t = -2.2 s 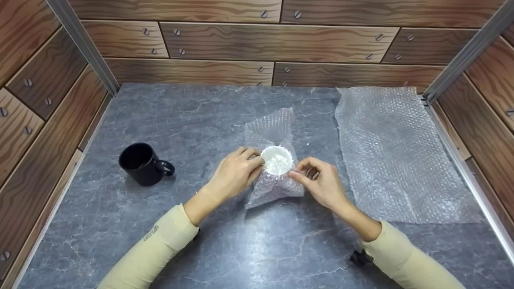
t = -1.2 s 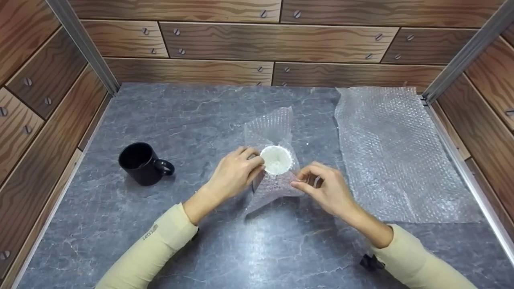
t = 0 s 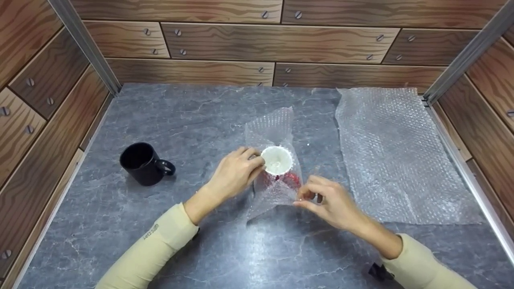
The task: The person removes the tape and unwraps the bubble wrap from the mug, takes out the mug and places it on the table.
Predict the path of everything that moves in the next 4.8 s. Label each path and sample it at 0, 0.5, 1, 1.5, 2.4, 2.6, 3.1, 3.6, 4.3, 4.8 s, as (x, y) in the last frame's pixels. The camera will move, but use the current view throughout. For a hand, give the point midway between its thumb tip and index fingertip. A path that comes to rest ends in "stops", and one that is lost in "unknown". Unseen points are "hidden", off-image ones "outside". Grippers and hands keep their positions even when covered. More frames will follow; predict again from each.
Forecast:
right hand: (304, 204) (302, 212) (303, 222) (302, 228) (296, 226) (295, 225) (295, 234) (295, 235) (299, 233) (299, 219)

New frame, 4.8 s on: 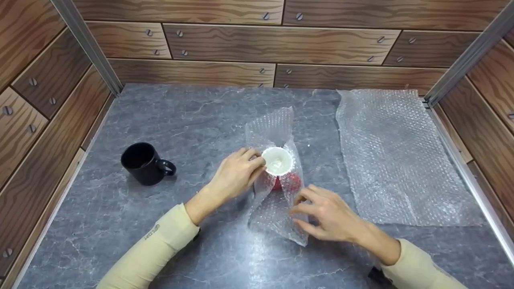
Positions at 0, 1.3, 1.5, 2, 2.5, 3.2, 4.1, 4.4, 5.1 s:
right hand: (299, 219) (288, 184) (287, 184) (286, 184) (286, 184) (288, 181) (295, 179) (297, 178) (303, 178)

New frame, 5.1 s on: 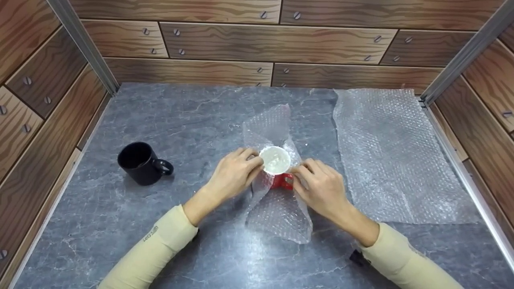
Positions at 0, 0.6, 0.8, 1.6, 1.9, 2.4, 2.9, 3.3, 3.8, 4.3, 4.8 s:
right hand: (300, 177) (309, 178) (312, 179) (318, 183) (321, 183) (327, 182) (332, 184) (336, 182) (340, 181) (342, 183) (343, 188)

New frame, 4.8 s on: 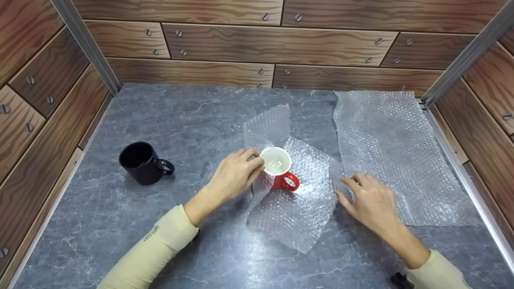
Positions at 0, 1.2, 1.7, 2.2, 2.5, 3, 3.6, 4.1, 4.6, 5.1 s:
right hand: (344, 189) (336, 202) (335, 200) (324, 193) (317, 189) (305, 186) (300, 184) (299, 183) stops

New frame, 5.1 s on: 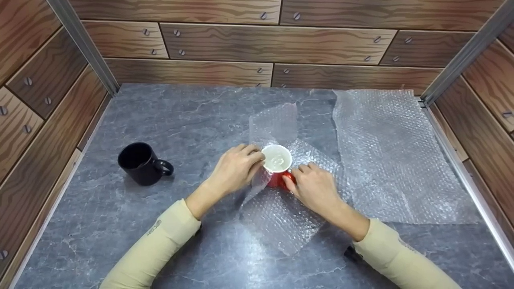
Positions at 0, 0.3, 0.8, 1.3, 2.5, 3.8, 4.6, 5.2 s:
left hand: (272, 164) (272, 163) (277, 171) (275, 176) (258, 160) (229, 155) (229, 165) (230, 171)

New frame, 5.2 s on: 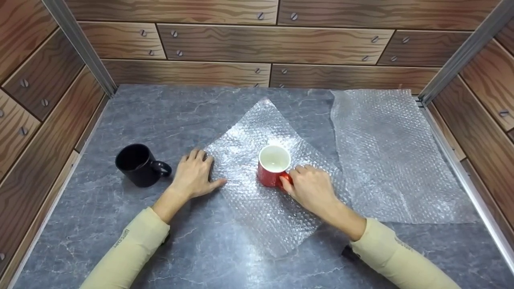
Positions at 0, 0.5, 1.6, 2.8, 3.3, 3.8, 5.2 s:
red mug with white interior: (274, 166) (274, 166) (274, 166) (274, 166) (275, 165) (276, 166) (262, 163)
left hand: (228, 172) (228, 174) (261, 168) (280, 166) (282, 166) (282, 166) (268, 164)
right hand: (295, 182) (295, 182) (295, 183) (294, 187) (300, 198) (304, 203) (299, 205)

